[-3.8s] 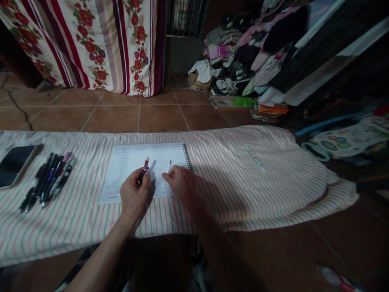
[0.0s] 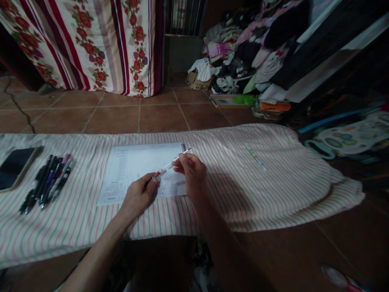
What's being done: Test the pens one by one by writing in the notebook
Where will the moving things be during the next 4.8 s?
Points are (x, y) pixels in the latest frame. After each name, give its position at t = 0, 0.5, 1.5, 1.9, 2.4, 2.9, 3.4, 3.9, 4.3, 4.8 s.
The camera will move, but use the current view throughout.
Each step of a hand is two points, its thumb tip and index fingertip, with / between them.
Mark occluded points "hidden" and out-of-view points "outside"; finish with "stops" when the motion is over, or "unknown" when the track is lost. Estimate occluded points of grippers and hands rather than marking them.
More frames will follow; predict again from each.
white ink refill: (177, 158) (175, 159) (176, 157) (171, 160) (170, 159) (166, 158) (164, 158) (162, 158) (160, 156) (158, 158)
left hand: (156, 179)/(159, 176) (155, 180)/(158, 174) (147, 179)/(151, 174) (149, 179)/(153, 174) (150, 180)/(153, 173) (151, 178)/(154, 172) stops
right hand: (180, 154)/(180, 157) (179, 154)/(178, 158) (179, 153)/(178, 157) (176, 154)/(175, 158) (170, 156)/(169, 161) (164, 160)/(161, 163) (161, 161)/(157, 164) (160, 164)/(155, 164) (158, 165)/(154, 161) (159, 165)/(156, 159)

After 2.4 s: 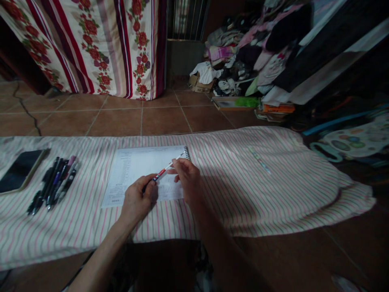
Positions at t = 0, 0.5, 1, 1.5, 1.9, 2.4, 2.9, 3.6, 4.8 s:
blue and red pen barrel: (156, 178) (155, 177) (154, 176) (153, 176) (152, 174) (153, 174) (153, 174) (149, 174) (148, 173)
white ink refill: (174, 162) (170, 161) (168, 161) (165, 161) (164, 159) (161, 161) (161, 162) (159, 162) (156, 163)
left hand: (154, 182)/(157, 176) (154, 180)/(157, 174) (153, 180)/(157, 173) (151, 179)/(155, 173) (150, 178)/(154, 172) (153, 178)/(155, 172) (152, 177)/(154, 172) stops
right hand: (173, 159)/(173, 164) (167, 162)/(165, 165) (165, 164)/(161, 167) (163, 167)/(159, 167) (162, 168)/(158, 164) (163, 167)/(159, 162) (162, 168)/(159, 163) (168, 165)/(165, 162) (182, 175)/(182, 173)

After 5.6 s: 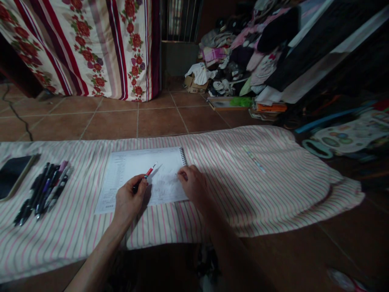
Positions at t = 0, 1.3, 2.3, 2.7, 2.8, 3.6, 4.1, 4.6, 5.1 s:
blue and red pen barrel: (145, 177) (148, 178) (154, 182) stops
white ink refill: (153, 167) (158, 169) (165, 174) (165, 176) stops
small clear pen tip: hidden (173, 166) (173, 171) (171, 173) stops
left hand: (146, 180)/(145, 177) (149, 183)/(150, 180) (154, 187)/(156, 182) stops
right hand: (180, 175)/(179, 176) (174, 167)/(173, 167) (175, 167)/(175, 162) (173, 169)/(174, 167) (173, 168)/(174, 166) (173, 171)/(172, 168) stops

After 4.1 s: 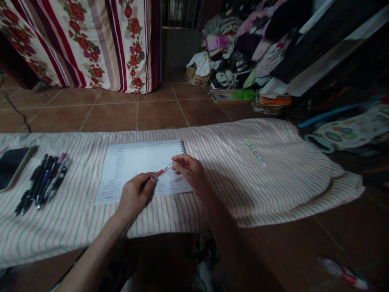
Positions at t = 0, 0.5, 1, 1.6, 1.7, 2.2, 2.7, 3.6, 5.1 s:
small clear pen tip: (171, 165) (172, 164) (170, 166) (170, 166) (170, 167) (168, 168) (168, 169) (165, 167) (160, 171)
right hand: (173, 163)/(172, 160) (173, 163)/(173, 161) (172, 165)/(171, 162) (172, 166)/(171, 163) (171, 166)/(170, 164) (169, 168)/(167, 167) (170, 169)/(168, 168) (163, 169)/(163, 167) (161, 171)/(162, 172)

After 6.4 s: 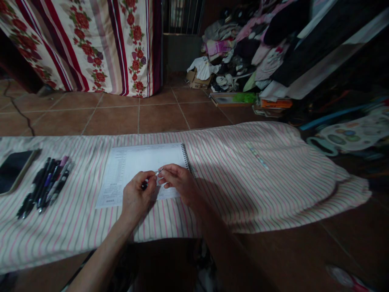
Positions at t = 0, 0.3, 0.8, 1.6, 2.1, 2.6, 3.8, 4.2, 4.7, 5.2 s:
blue and red pen barrel: (150, 179) (150, 180) (151, 179) (151, 179) (153, 179) (154, 180) (159, 177) (160, 178) (157, 178) (156, 178)
left hand: (155, 178)/(156, 178) (155, 178)/(156, 178) (155, 178)/(157, 177) (155, 177)/(156, 177) (157, 178)/(159, 178) (159, 178)/(160, 178) (164, 176)/(164, 175) (165, 177)/(165, 175) (162, 176)/(162, 176) (161, 176)/(161, 175)
right hand: (159, 171)/(159, 172) (159, 173)/(159, 169) (160, 171)/(159, 172) (162, 170)/(160, 165) (163, 171)/(161, 169) (163, 170)/(162, 170) (201, 168)/(198, 164) (196, 171)/(193, 168) (194, 167)/(192, 165) (183, 164)/(181, 158)

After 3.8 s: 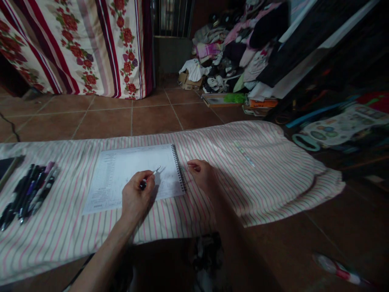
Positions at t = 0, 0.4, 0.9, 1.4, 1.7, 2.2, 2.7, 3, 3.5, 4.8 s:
blue and red pen barrel: (148, 178) (148, 179) (146, 180) (145, 179) (143, 179) (140, 180) stops
white ink refill: (156, 170) (158, 171) (155, 171) (154, 169) (151, 170) (149, 171) (147, 172) (148, 171) (150, 171) hidden
left hand: (152, 177)/(153, 176) (153, 178)/(154, 176) (151, 177)/(151, 177) (150, 177)/(150, 176) (147, 177)/(147, 175) (145, 178)/(146, 177) (144, 178)/(144, 177) (144, 178)/(145, 177) (145, 178)/(146, 177) (146, 180)/(148, 177)
right hand: (190, 167)/(187, 164) (186, 171)/(184, 167) (183, 167)/(182, 165) (171, 165)/(169, 158) (165, 164)/(165, 160) (161, 164)/(162, 161) (160, 165)/(160, 161) (160, 165)/(160, 162) (160, 164)/(161, 161) (158, 166)/(158, 163)

